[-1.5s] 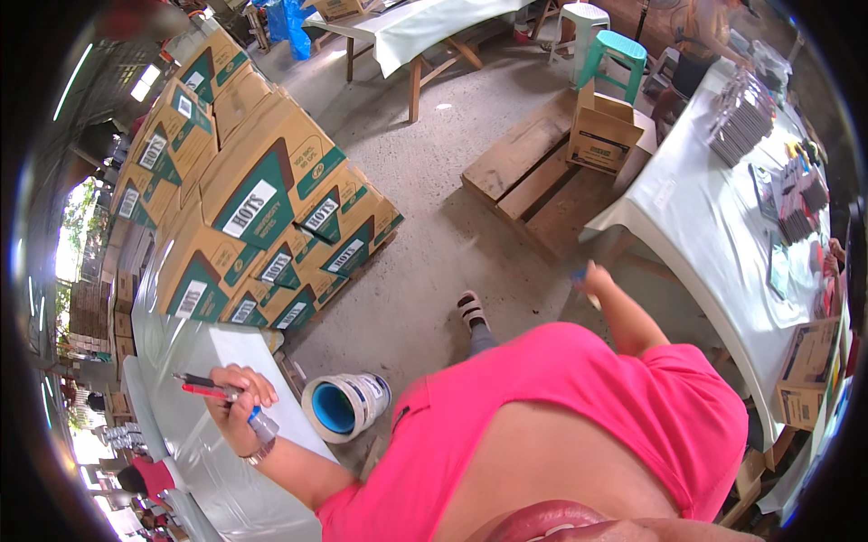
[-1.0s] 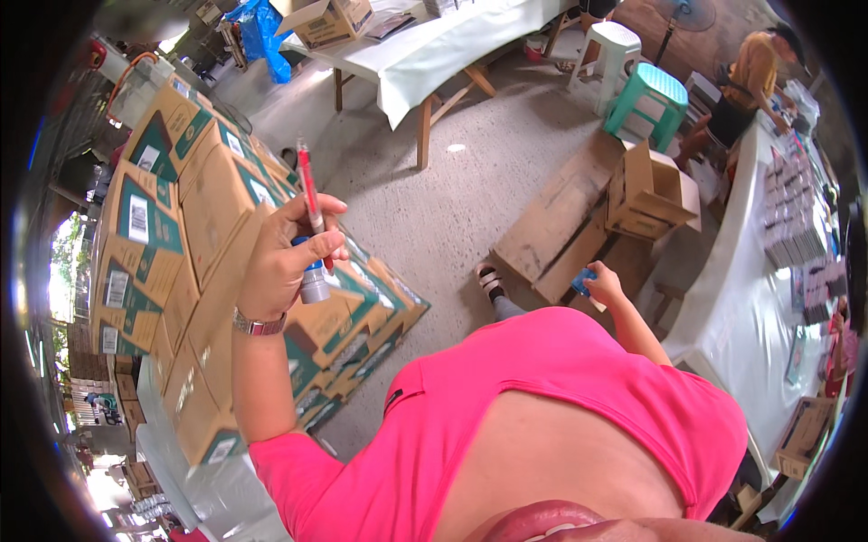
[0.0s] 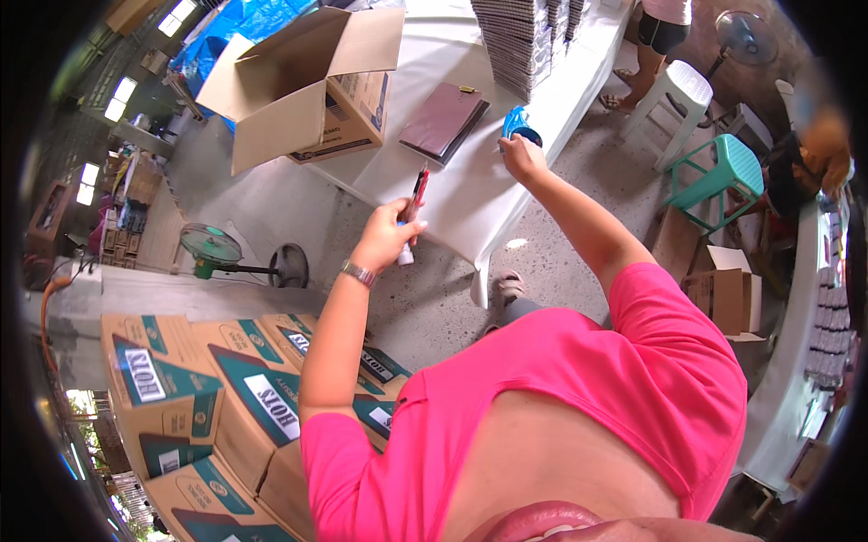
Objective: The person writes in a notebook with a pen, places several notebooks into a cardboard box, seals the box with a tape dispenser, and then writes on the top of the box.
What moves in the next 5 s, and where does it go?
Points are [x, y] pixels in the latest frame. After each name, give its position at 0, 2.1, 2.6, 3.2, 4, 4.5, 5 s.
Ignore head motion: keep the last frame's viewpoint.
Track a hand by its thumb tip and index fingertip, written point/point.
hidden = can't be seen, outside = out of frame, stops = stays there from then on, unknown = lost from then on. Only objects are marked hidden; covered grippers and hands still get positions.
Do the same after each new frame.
red and black pens: [418, 194] [515, 176] [467, 152] [465, 180] [462, 138] [428, 153] [350, 193]
small blue and gray stamp: [404, 252] [322, 260] hidden hidden hidden hidden hidden
lilac spiral record notebooks: [443, 122] [400, 179] [412, 182] [424, 191] [417, 190] [404, 193] [395, 176]
left hand: [424, 226]/[424, 209] [327, 231]/[329, 243] [348, 227]/[347, 227] [412, 219]/[402, 196] [371, 211]/[380, 203] [337, 217]/[343, 201] [346, 205]/[342, 182]
right hand: [500, 148]/[502, 144] [504, 169]/[503, 158] [445, 147]/[444, 149] [454, 168]/[459, 161] [434, 146]/[435, 149] [408, 164]/[412, 168] [344, 194]/[360, 215]

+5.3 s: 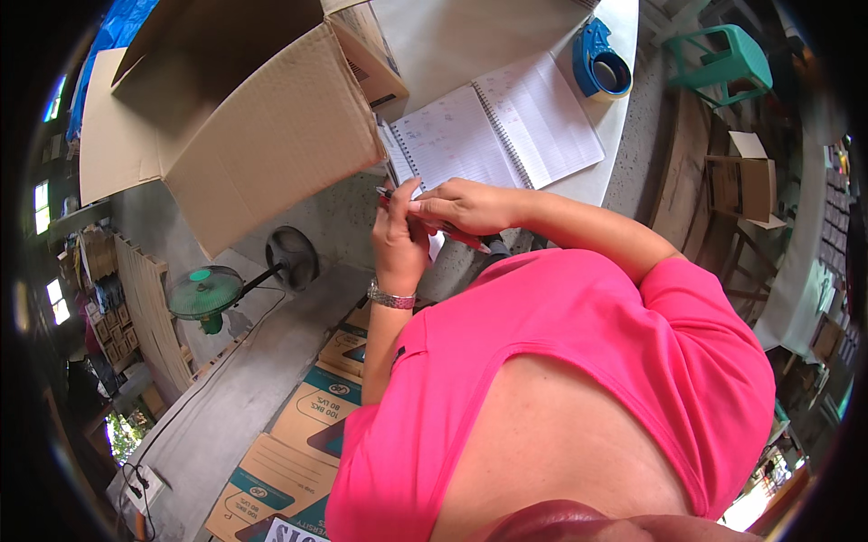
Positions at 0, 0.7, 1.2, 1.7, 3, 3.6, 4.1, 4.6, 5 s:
red and black pens: [431, 217] [484, 139] [482, 94] [480, 97] [484, 142] outside outside [546, 6] [546, 6]
lilac spiral record notebooks: [481, 138] [473, 148] [473, 156] [469, 156] [448, 155] outside outside stops
open cardboard box: [244, 95] [244, 95] [244, 95] [244, 95] [244, 95] [244, 95] [244, 95] [244, 95] [254, 61]
left hand: [415, 209]/[413, 185] [410, 203]/[361, 175] [401, 208]/[373, 176] [398, 205]/[370, 175] [383, 197]/[385, 197] [404, 2]/outside [495, 3]/outside [584, 13]/outside [246, 111]/[230, 139]
right hand: [418, 206]/[434, 228] [468, 139]/[459, 124] [454, 109]/[459, 110] [454, 109]/[459, 109] [486, 153]/[495, 156] outside [544, 14]/[547, 14] [597, 49]/[591, 35] [397, 72]/[340, 18]

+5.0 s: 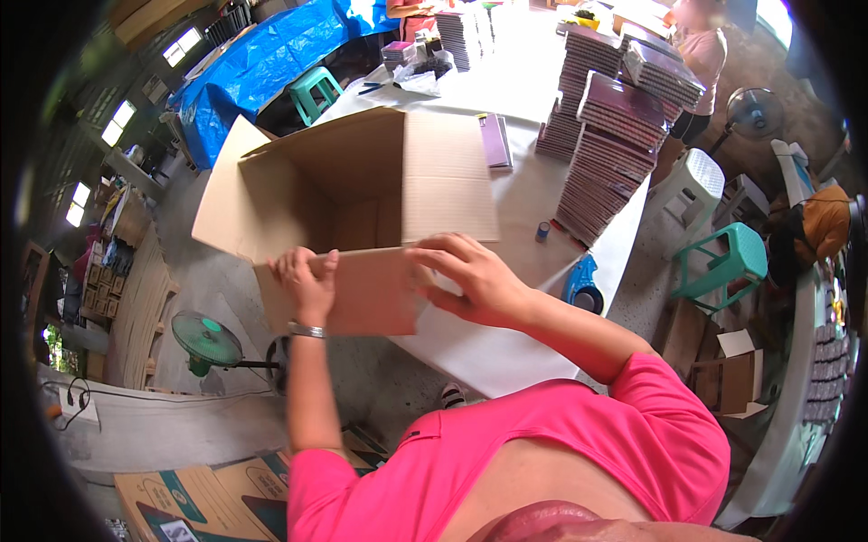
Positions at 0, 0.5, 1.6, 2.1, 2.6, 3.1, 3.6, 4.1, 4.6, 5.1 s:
open cardboard box: [346, 203] [396, 245] [404, 246] [404, 246] [404, 246] [404, 246] [389, 244] stops
wrapped purple notebook pack: hidden hidden hidden [536, 93] [283, 149] [366, 255] stops
wrapped purple notebook pack: hidden hidden hidden [631, 70] [371, 232] [392, 213] [401, 236] stops
wrapped purple notebook pack: hidden hidden hidden hidden hidden hidden hidden [604, 176] [643, 179] [433, 145]
wrapped purple notebook pack: hidden hidden hidden hidden hidden hidden hidden [611, 157] [626, 155] [377, 167]
wrapped purple notebook pack: hidden hidden hidden hidden hidden hidden hidden [618, 134] [607, 127] [306, 196]
left hand: [333, 251]/[312, 260] [329, 281]/[298, 254] [495, 58]/[479, 48] [527, 58]/[495, 18] [225, 136]/[211, 129] [352, 286]/[342, 256] [330, 279]/[321, 281] [601, 129]/[580, 156] [594, 121]/[619, 136] [255, 207]/[300, 161]
right hand: [431, 290]/[413, 249] [438, 319]/[432, 292] [687, 106]/[679, 66] [613, 58]/[603, 8] [352, 217]/[385, 191] [390, 218]/[395, 179] [352, 198]/[347, 167] [657, 156]/[633, 161] [659, 161]/[653, 167] [403, 131]/[415, 101]

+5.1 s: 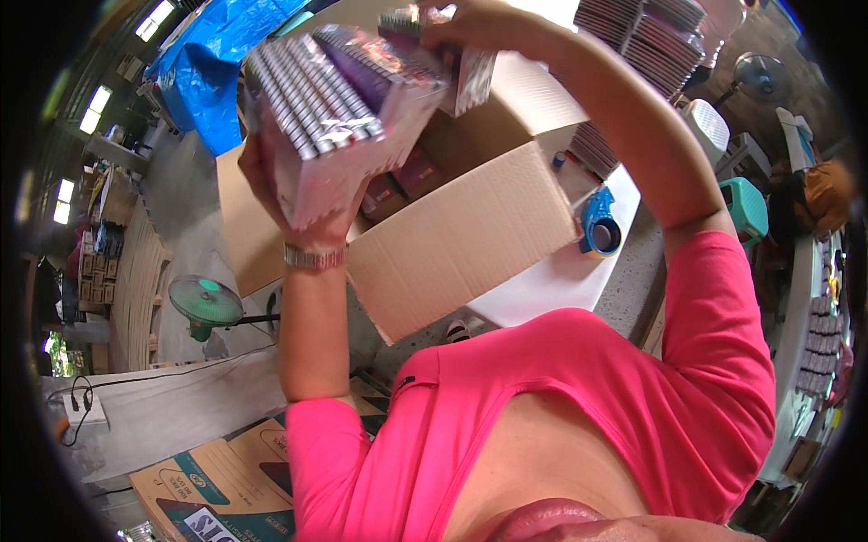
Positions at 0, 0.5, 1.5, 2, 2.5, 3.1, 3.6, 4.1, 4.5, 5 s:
wrapped purple notebook pack: [454, 61] [451, 175] stops
wrapped purple notebook pack: [387, 88] [352, 83] [371, 187] stops
wrapped purple notebook pack: [309, 122] [294, 141] [401, 146] [413, 160] stops
wrapped purple notebook pack: hidden hidden hidden hidden hidden [626, 138] [761, 111] [451, 88] [409, 142] [409, 142]
wrapped purple notebook pack: hidden hidden hidden hidden hidden [591, 129] [706, 95] [335, 111] [341, 104] [351, 147]
wrapped purple notebook pack: hidden hidden hidden hidden [618, 118] [604, 110] [693, 103] [263, 165] [261, 153] [273, 140]
left hand: [251, 139]/[303, 83] [231, 153]/[257, 121] [271, 144]/[260, 142] [294, 149]/[288, 135] [650, 120]/[616, 129] [593, 105]/[606, 107] [628, 29]/[683, 26] [204, 200]/[245, 131] [220, 165]/[249, 121] [239, 148]/[254, 127]
right hand: [417, 49]/[426, 22] [305, 77]/[313, 63] [367, 145]/[379, 126] [410, 181]/[421, 172] [652, 136]/[638, 143] [626, 124]/[622, 137] [750, 58]/[733, 39] [439, 78]/[443, 52] [339, 71]/[344, 76] [325, 66]/[333, 80]

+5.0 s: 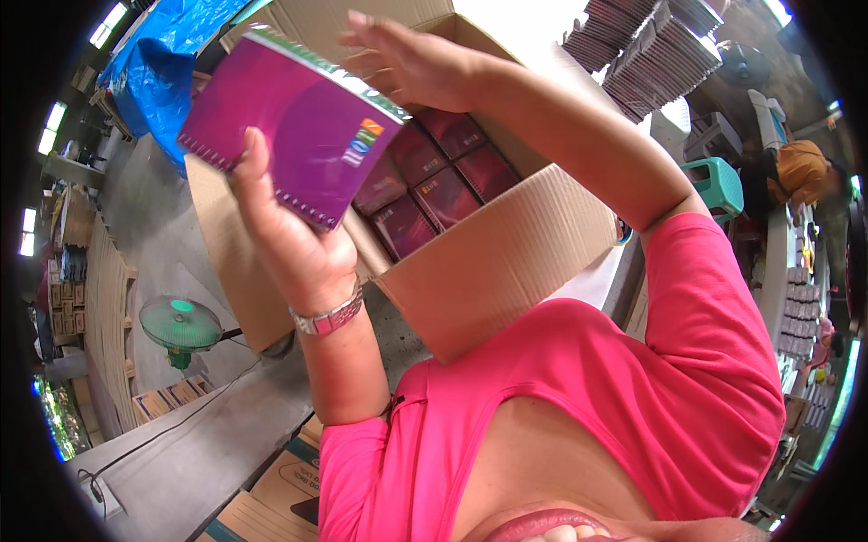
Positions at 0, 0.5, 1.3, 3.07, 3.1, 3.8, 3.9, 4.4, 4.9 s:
wrapped purple notebook pack: [369, 137] [379, 186] [379, 186] [379, 186] [379, 186] hidden hidden hidden hidden
wrapped purple notebook pack: [292, 129] [417, 134] hidden [444, 185] [444, 185] hidden hidden hidden hidden
wrapped purple notebook pack: hidden hidden [696, 56] [411, 126] [432, 115] [392, 209] [392, 209] hidden hidden
wrapped purple notebook pack: hidden hidden [702, 41] [300, 194] [312, 180] [403, 104] [432, 122] hidden hidden
left hand: [239, 141]/[254, 111] [267, 176]/[241, 159] [705, 44]/[659, 46] [207, 218]/[238, 137] [213, 205]/[244, 130] [276, 100]/[277, 87] [267, 77]/[247, 75] [467, 170]/[457, 151] [400, 170]/[393, 186]
right hand: [354, 30]/[344, 53] [390, 144]/[402, 125] [717, 60]/[698, 56] [376, 71]/[331, 59] [386, 63]/[339, 51] [379, 85]/[397, 41] [411, 105]/[431, 60] [677, 63]/[663, 55] [698, 123]/[691, 117]

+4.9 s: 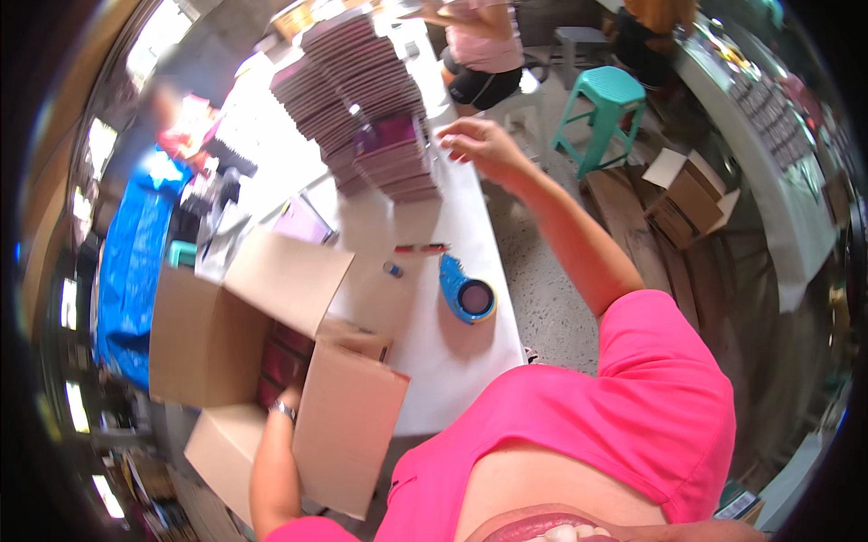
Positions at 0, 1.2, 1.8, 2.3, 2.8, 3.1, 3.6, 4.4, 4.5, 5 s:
wrapped purple notebook pack: [399, 171] [399, 171] [399, 171] [433, 182] [372, 187] [233, 368] [291, 370] [291, 370] [291, 370] hidden
wrapped purple notebook pack: [393, 153] [393, 153] [397, 166] [418, 173] [321, 207] [203, 367] [189, 405] [263, 398] stops
wrapped purple notebook pack: [387, 135] [387, 135] [384, 146] [396, 150] [259, 242] [193, 428] [191, 463] [220, 396] [240, 363] [275, 358]
left hand: [308, 376]/[317, 384] [308, 373]/[314, 375] [354, 191]/[364, 214] [382, 146]/[405, 158] [219, 256]/[274, 196] [183, 468]/[182, 407] [183, 497]/[174, 445] [182, 450]/[180, 434] [181, 422]/[170, 408] [308, 385]/[297, 359]
right hand: [445, 139]/[438, 139] [420, 127]/[421, 137] [424, 143]/[428, 155] [428, 154]/[418, 164] [347, 143]/[363, 141] [198, 358]/[185, 288] [236, 373]/[223, 348] [198, 388]/[195, 349] [230, 345]/[237, 320] [409, 172]/[419, 153]

